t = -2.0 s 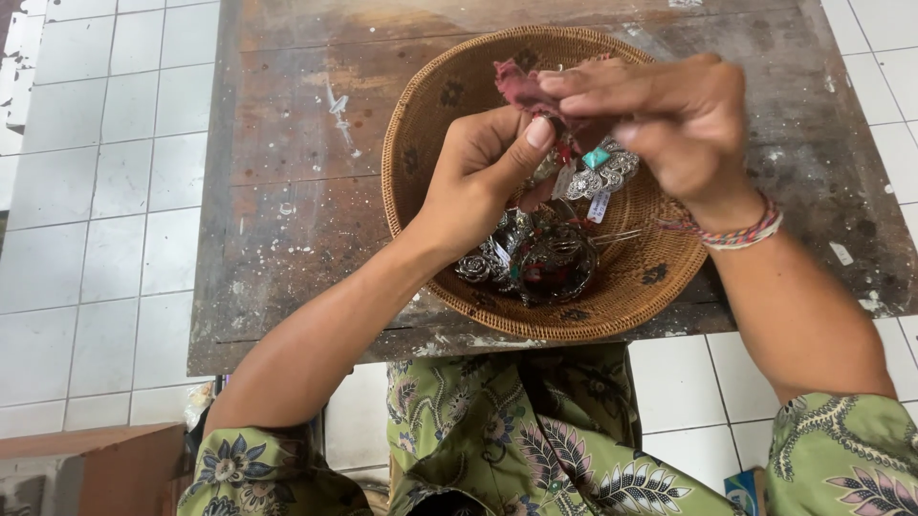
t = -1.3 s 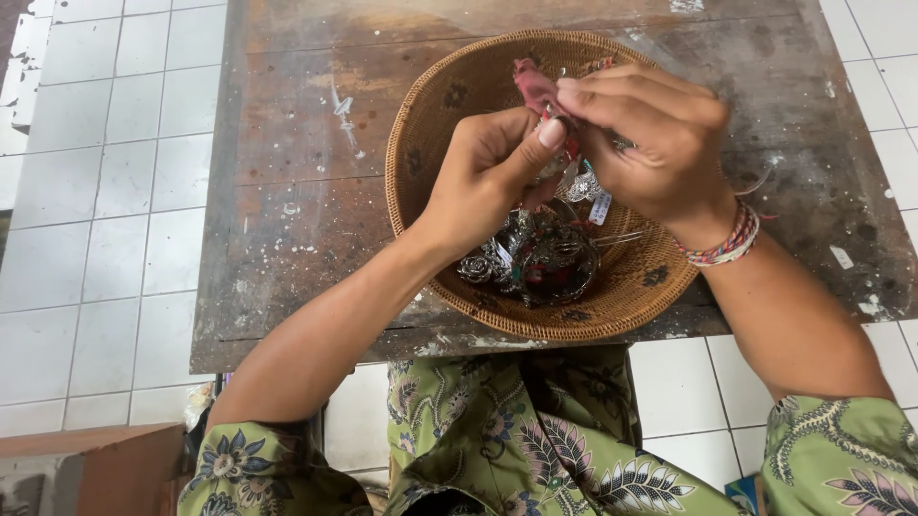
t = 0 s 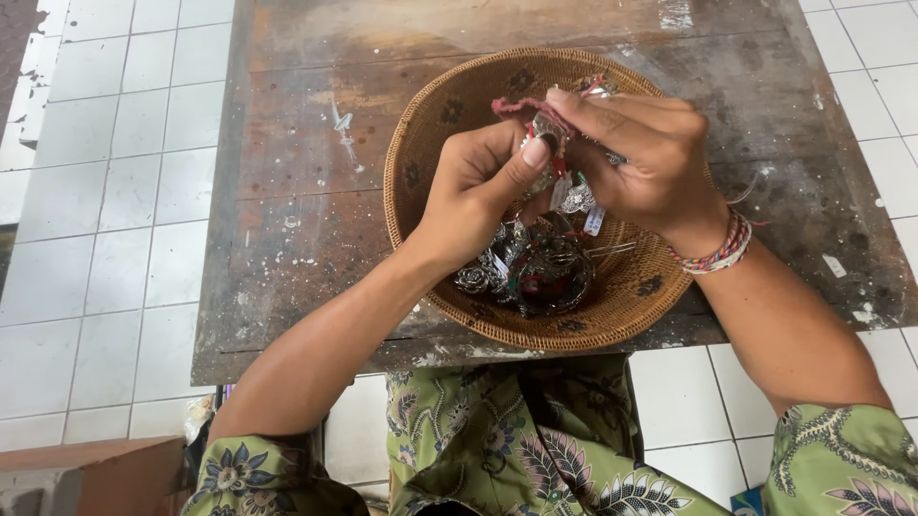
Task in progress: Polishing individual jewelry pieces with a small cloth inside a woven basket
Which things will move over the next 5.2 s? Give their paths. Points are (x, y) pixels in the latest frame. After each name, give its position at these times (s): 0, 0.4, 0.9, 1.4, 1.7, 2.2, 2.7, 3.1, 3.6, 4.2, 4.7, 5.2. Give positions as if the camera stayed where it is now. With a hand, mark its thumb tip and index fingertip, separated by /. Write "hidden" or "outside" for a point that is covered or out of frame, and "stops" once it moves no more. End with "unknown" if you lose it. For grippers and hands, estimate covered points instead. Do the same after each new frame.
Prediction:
small maroon polishing cloth: (534, 110) (539, 122) (538, 123) (536, 128) (534, 140) (545, 107) (539, 108) (532, 129) (548, 106) (538, 106) (531, 117) (541, 106)
silver cuff bracelet with dark stone: (548, 135) (556, 140) (571, 154) (572, 158) (587, 174) (577, 153) (569, 150) (589, 163) (575, 151) (564, 145) (556, 145) (567, 141)
left hand: (543, 149)/(537, 188) (557, 156)/(531, 199) (568, 175)/(554, 206) (571, 185)/(548, 221) (583, 212)/(557, 225) (569, 175)/(559, 205) (566, 171)/(552, 201) (573, 203)/(568, 211) (566, 169)/(554, 195) (552, 161)/(551, 192) (548, 151)/(548, 186) (555, 158)/(551, 186)
right hand: (558, 131)/(555, 95) (576, 125)/(556, 121) (578, 127)/(573, 106) (566, 136)/(573, 101) (585, 142)/(559, 119) (584, 112)/(578, 98) (583, 116)/(576, 92) (564, 120)/(552, 109) (585, 109)/(582, 93) (580, 99)/(577, 88) (585, 132)/(559, 122) (567, 111)/(570, 81)

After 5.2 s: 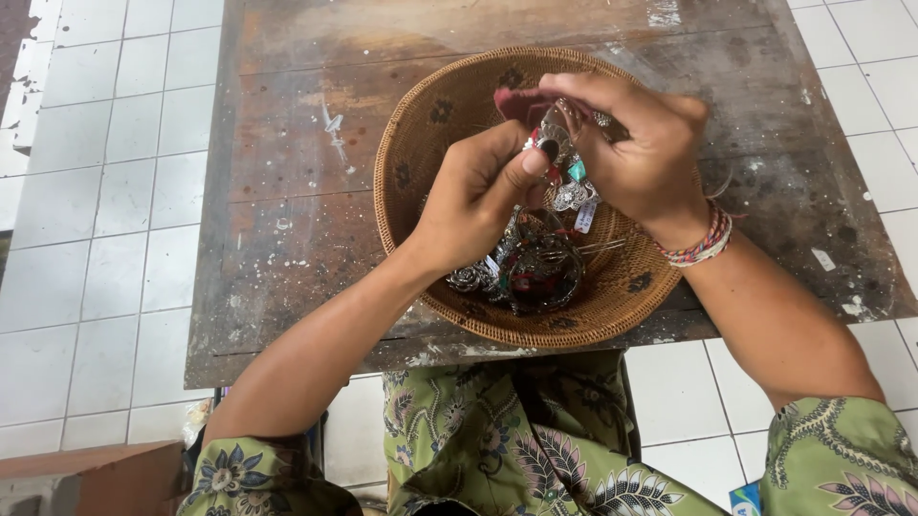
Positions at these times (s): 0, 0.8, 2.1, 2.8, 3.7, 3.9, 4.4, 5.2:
small maroon polishing cloth: (528, 105) (541, 115) (544, 109) (538, 111) (549, 97) (538, 106) stops
silver cuff bracelet with dark stone: (554, 139) (568, 158) (540, 139) (542, 137) (555, 140) (543, 135) (553, 145) (542, 136)
left hand: (541, 156)/(539, 184) (554, 188)/(546, 206) (531, 145)/(526, 181) (533, 143)/(526, 181) (549, 164)/(543, 189) (536, 140)/(523, 178) (553, 176)/(541, 196) (535, 141)/(534, 177)
right hand: (553, 109)/(557, 79) (530, 128)/(546, 89) (590, 99)/(566, 113) (547, 115)/(554, 111) (571, 97)/(569, 94) (561, 125)/(551, 115) (547, 119)/(550, 93) (555, 114)/(543, 112)

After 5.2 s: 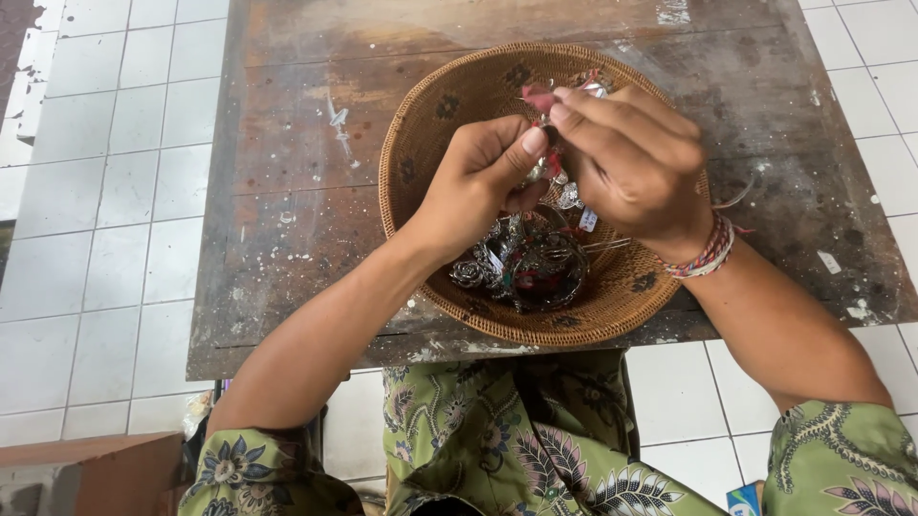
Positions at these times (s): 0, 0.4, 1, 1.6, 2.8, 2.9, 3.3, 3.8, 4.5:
small maroon polishing cloth: (541, 100) (533, 100) (533, 132) (553, 97) (537, 123) (543, 109) (548, 100) (540, 116) (548, 92)
silver cuff bracelet with dark stone: (551, 132) (550, 136) (582, 166) (566, 143) (586, 164) (584, 156) (557, 143) (577, 165) (577, 150)
left hand: (543, 137)/(542, 174) (548, 157)/(540, 183) (579, 208)/(544, 210) (564, 162)/(544, 197) (575, 201)/(557, 205) (572, 189)/(564, 199) (555, 160)/(540, 189) (572, 199)/(561, 208) (568, 179)/(548, 201)
right hand: (564, 111)/(552, 108) (556, 110)/(550, 100) (548, 116)/(547, 111) (569, 108)/(569, 94) (551, 116)/(557, 101) (554, 111)/(564, 96) (565, 116)/(560, 110) (551, 119)/(560, 102) (556, 110)/(565, 88)

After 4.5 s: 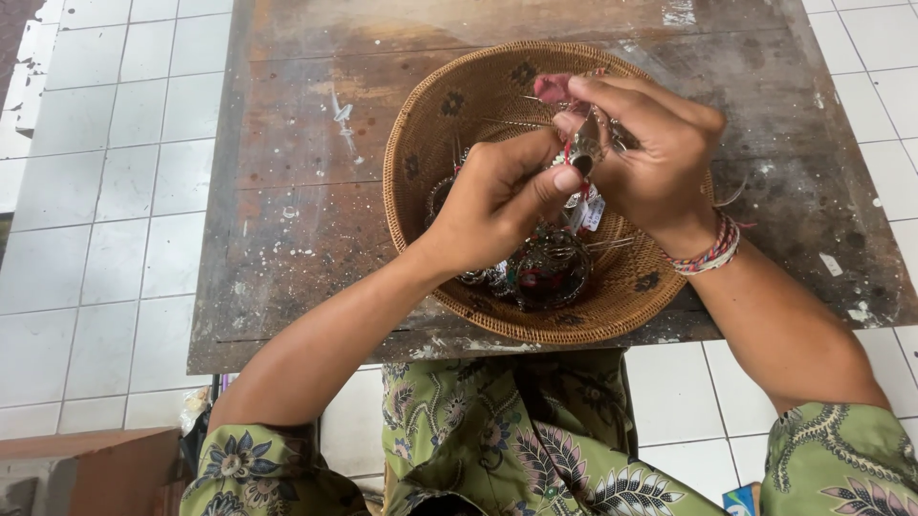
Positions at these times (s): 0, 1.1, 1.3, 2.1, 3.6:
small maroon polishing cloth: (556, 90) (545, 112) (614, 75) (592, 134) (569, 79)
silver cuff bracelet with dark stone: (585, 148) (564, 125) (541, 108) (584, 154) (560, 108)
left hand: (576, 176)/(554, 199) (556, 163)/(552, 185) (540, 131)/(554, 150) (577, 168)/(578, 175) (577, 146)/(558, 138)
right hand: (563, 108)/(574, 86) (573, 91)/(566, 82) (638, 42)/(634, 35) (589, 115)/(600, 95) (572, 46)/(567, 69)

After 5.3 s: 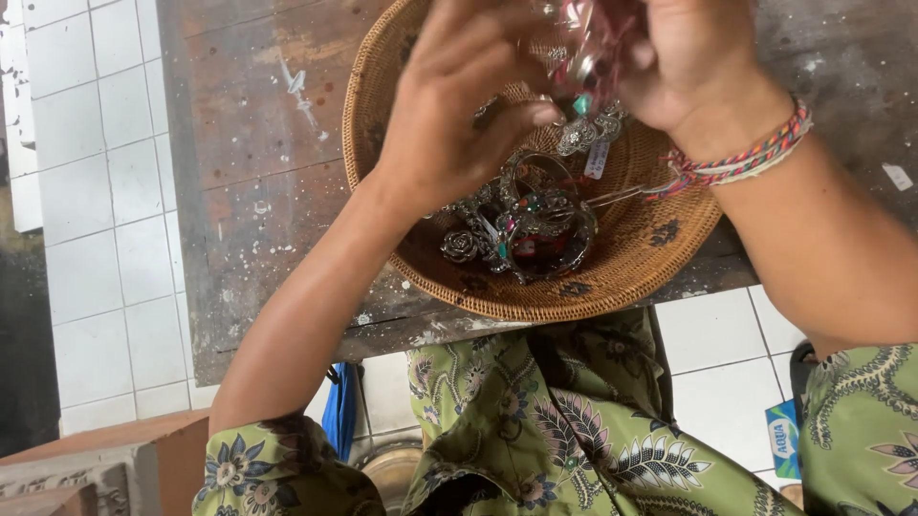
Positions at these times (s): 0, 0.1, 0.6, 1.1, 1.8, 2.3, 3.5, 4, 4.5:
small maroon polishing cloth: (608, 40) (624, 27) (606, 25) (542, 65) (565, 45) (566, 49) (555, 21) outside (544, 26)
silver cuff bracelet with dark stone: (577, 52) (573, 33) (558, 70) (495, 77) (513, 37) (517, 38) (535, 55) (519, 33) (504, 25)
left hand: (564, 128)/(541, 81) (548, 96)/(511, 9) (517, 86)/(507, 58) (484, 59)/(472, 55) (532, 89)/(523, 61) (537, 99)/(516, 85) (518, 106)/(509, 107) (525, 87)/(494, 85) (484, 95)/(507, 84)
right hand: outside/(622, 1) outside outside (523, 97)/(536, 65) (554, 19)/outside (545, 24)/(577, 23) (554, 6)/(567, 6) outside (550, 5)/outside

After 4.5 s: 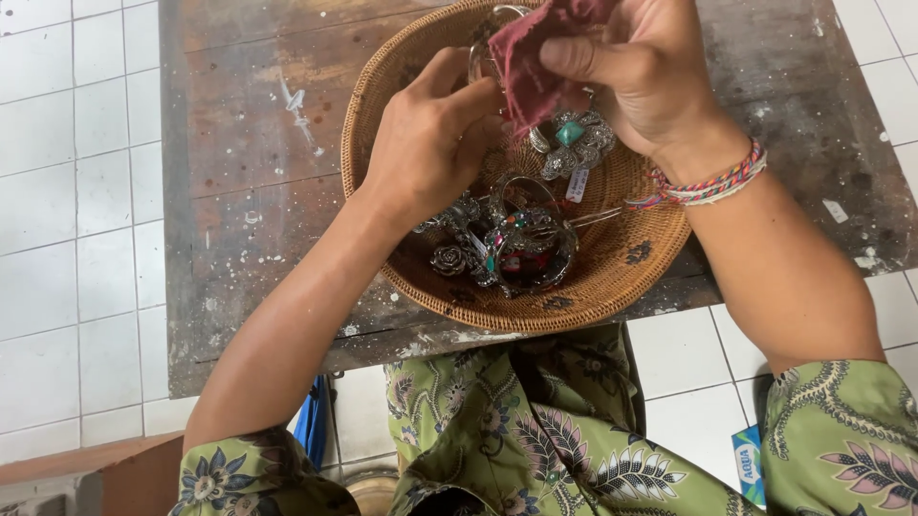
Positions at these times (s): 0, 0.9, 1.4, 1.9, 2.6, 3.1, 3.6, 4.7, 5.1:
small maroon polishing cloth: (539, 60) (554, 53) (552, 38) (554, 48) (578, 27) (546, 74) (564, 72) (556, 73) (530, 102)
silver cuff bracelet with dark stone: (502, 57) (535, 99) (539, 102) (517, 73) (513, 65) (513, 66) (528, 85) (529, 84) (526, 67)
left hand: (480, 119)/(503, 110) (526, 134)/(510, 128) (521, 122)/(506, 126) (490, 113)/(486, 108) (480, 110)/(484, 97) (480, 104)/(481, 90) (492, 107)/(503, 117) (506, 127)/(503, 118) (485, 129)/(500, 110)
right hand: (546, 43)/(558, 30) (557, 25)/(559, 11) (559, 17)/(560, 29) (544, 33)/(554, 34) outside/(593, 9) (544, 67)/(561, 45) (566, 55)/(542, 23) (557, 94)/(517, 16) (514, 113)/(498, 23)

